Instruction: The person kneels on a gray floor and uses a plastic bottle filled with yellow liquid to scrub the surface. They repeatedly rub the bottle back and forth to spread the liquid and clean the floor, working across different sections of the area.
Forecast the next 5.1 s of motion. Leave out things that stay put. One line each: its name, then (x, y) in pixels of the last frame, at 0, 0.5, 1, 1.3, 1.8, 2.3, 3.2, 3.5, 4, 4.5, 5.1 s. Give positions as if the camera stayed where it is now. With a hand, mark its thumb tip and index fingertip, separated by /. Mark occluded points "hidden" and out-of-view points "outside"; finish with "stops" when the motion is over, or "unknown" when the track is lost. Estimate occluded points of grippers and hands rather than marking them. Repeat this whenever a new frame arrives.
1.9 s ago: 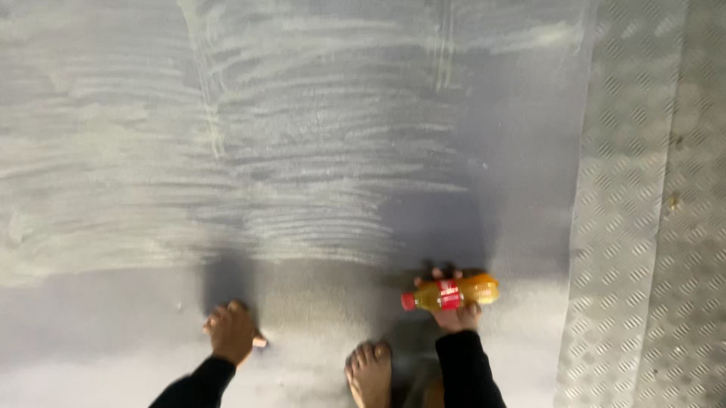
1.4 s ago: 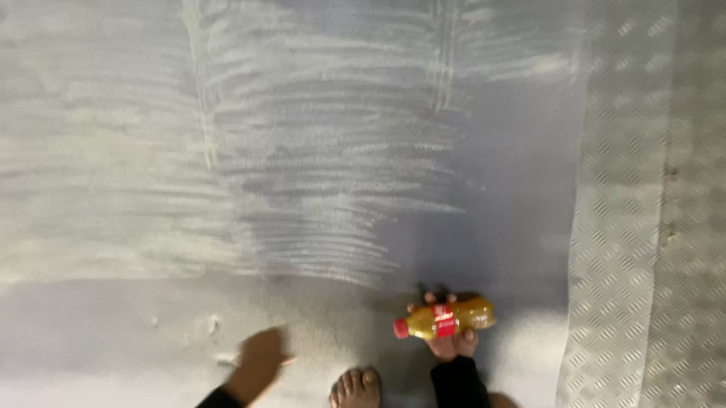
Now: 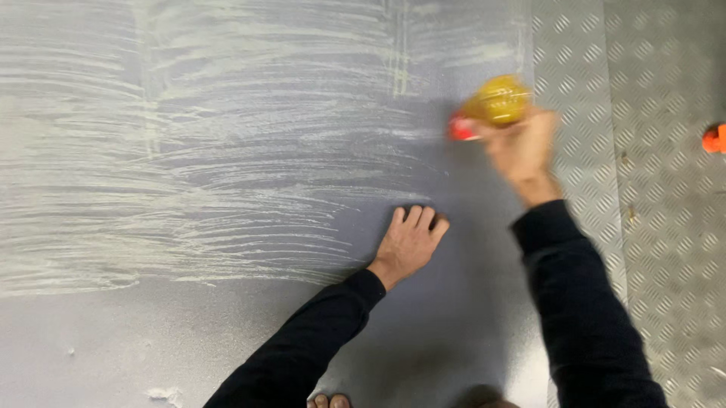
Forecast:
plastic bottle of yellow liquid with red cap and label: (490, 108) (488, 105) (468, 110) (493, 74) (427, 71) (402, 73) (493, 39) (554, 59) (563, 161) (570, 107) (582, 185)
left hand: (431, 234)/(438, 221) (435, 237)/(435, 221) (435, 236)/(433, 221) (438, 234)/(436, 217) (437, 233)/(435, 217) (435, 237)/(432, 221) (438, 230)/(437, 214) (435, 227)/(432, 212) (436, 230)/(444, 209) stops
right hand: (493, 107)/(482, 98) (464, 122)/(477, 116) (460, 115)/(477, 101) (465, 90)/(486, 77) (423, 90)/(441, 78) (421, 92)/(436, 84) (471, 50)/(503, 18) (524, 63)/(547, 44) (538, 163)/(548, 158) (548, 108)/(563, 104) (559, 175)/(577, 171)

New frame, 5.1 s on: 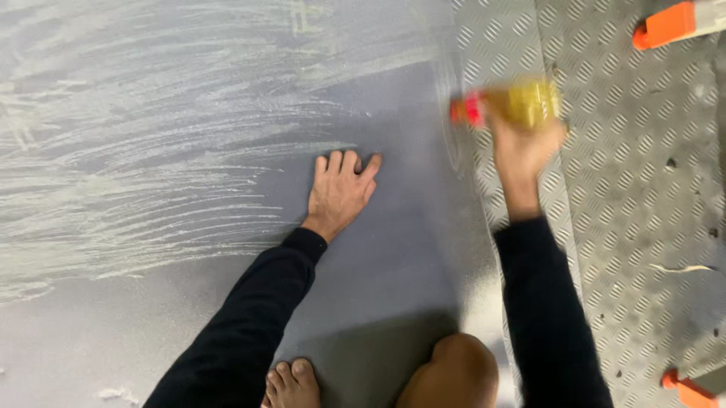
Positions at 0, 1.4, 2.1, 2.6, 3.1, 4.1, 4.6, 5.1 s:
plastic bottle of yellow liquid with red cap and label: (508, 105) (457, 78) (436, 38) (431, 87) (424, 142) (415, 218) (404, 204) (371, 172)
left hand: (373, 178)/(379, 154) (376, 177)/(381, 154) (378, 179)/(382, 156) (372, 185)/(376, 162) (353, 296)/(364, 245) (357, 295)/(365, 245) (357, 285)/(363, 246) (354, 289)/(362, 246)
right hand: (484, 98)/(501, 90) (479, 81)/(468, 77) (413, 56)/(422, 49) (449, 87)/(447, 70) (414, 145)/(430, 126) (400, 204)/(403, 187) (418, 180)/(407, 167) (376, 153)/(374, 141)

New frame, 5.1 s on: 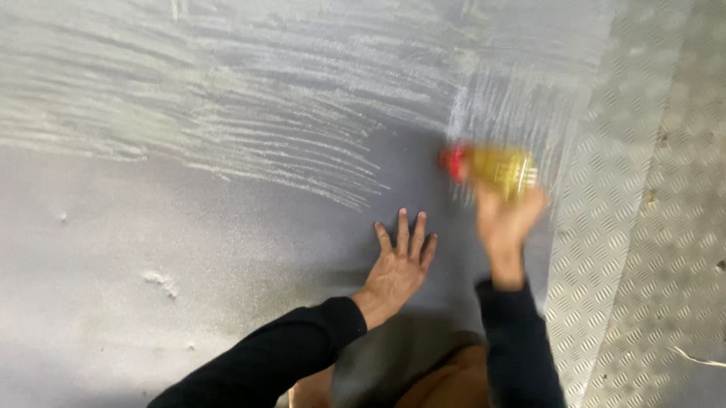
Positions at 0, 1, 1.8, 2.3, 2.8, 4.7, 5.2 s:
plastic bottle of yellow liquid with red cap and label: (490, 168) (535, 218) (556, 243) (528, 203) (483, 181) (427, 166) (472, 209)
left hand: (407, 270)/(432, 234) (401, 277)/(408, 254) (398, 285)/(405, 263) (397, 280)/(404, 259) (396, 283)/(404, 261) (394, 286)/(398, 266) (396, 280)/(404, 259)
right hand: (505, 153)/(506, 141) (564, 229)/(538, 207) (582, 252)/(567, 233) (543, 208)/(519, 187) (524, 196)/(490, 168) (433, 173)/(428, 157) (476, 207)/(466, 193)

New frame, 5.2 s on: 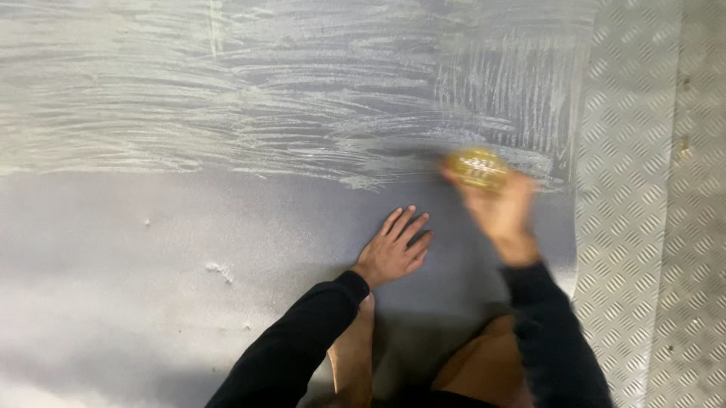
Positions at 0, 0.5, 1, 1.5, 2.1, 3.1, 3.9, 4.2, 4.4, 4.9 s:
plastic bottle of yellow liquid with red cap and label: (474, 170) (572, 214) (546, 206) (552, 205) (546, 203) (482, 209) (484, 211) (488, 211) (495, 206) (512, 205)
left hand: (421, 255)/(426, 234) (424, 256)/(428, 235) (425, 257)/(429, 235) (426, 260)/(430, 238) (423, 256)/(430, 237) (418, 257)/(424, 239) (370, 233)/(350, 209) (383, 192)/(358, 175) (387, 195)/(360, 177) (375, 253)/(351, 237)
right hand: (477, 167)/(467, 157) (598, 228)/(581, 200) (560, 203)/(549, 185) (566, 203)/(555, 187) (561, 202)/(550, 184) (500, 199)/(500, 196) (503, 209)/(506, 199) (504, 199)/(501, 188) (507, 207)/(510, 194) (524, 207)/(532, 193)

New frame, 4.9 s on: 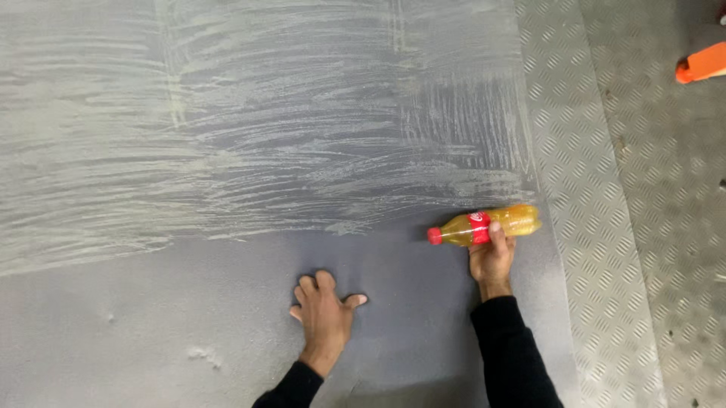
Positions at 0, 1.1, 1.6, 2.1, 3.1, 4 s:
plastic bottle of yellow liquid with red cap and label: (484, 226) (530, 227) (561, 216) (503, 240) (537, 218) (587, 206)
right hand: (497, 226)/(500, 211) (495, 222)/(495, 214) (539, 211)/(523, 204) (490, 246)/(474, 236) (515, 217)/(527, 202) (564, 206)/(579, 203)

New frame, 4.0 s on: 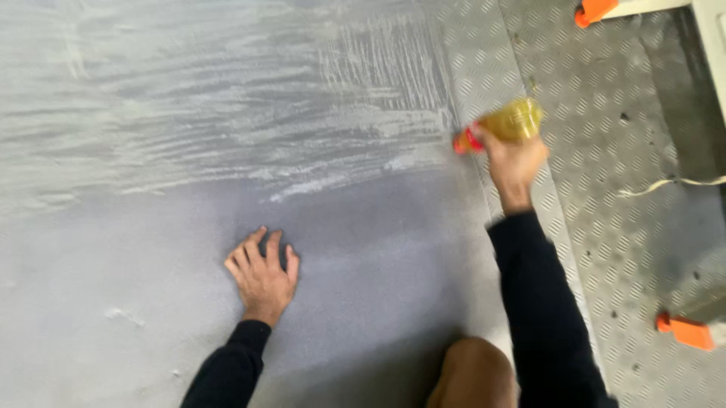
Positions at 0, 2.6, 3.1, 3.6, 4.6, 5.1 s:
plastic bottle of yellow liquid with red cap and label: (499, 126) (480, 160) (469, 186) (443, 206) (351, 242) (348, 259)
left hand: (289, 246)/(277, 233) (279, 250)/(274, 242) (286, 258)/(276, 241) (287, 273)/(277, 260) (285, 267)/(280, 255) (281, 268)/(277, 256)
right hand: (480, 128)/(493, 124) (486, 152)/(462, 145) (453, 183)/(446, 174) (473, 197)/(433, 193) (361, 252)/(359, 232) (404, 245)/(357, 233)

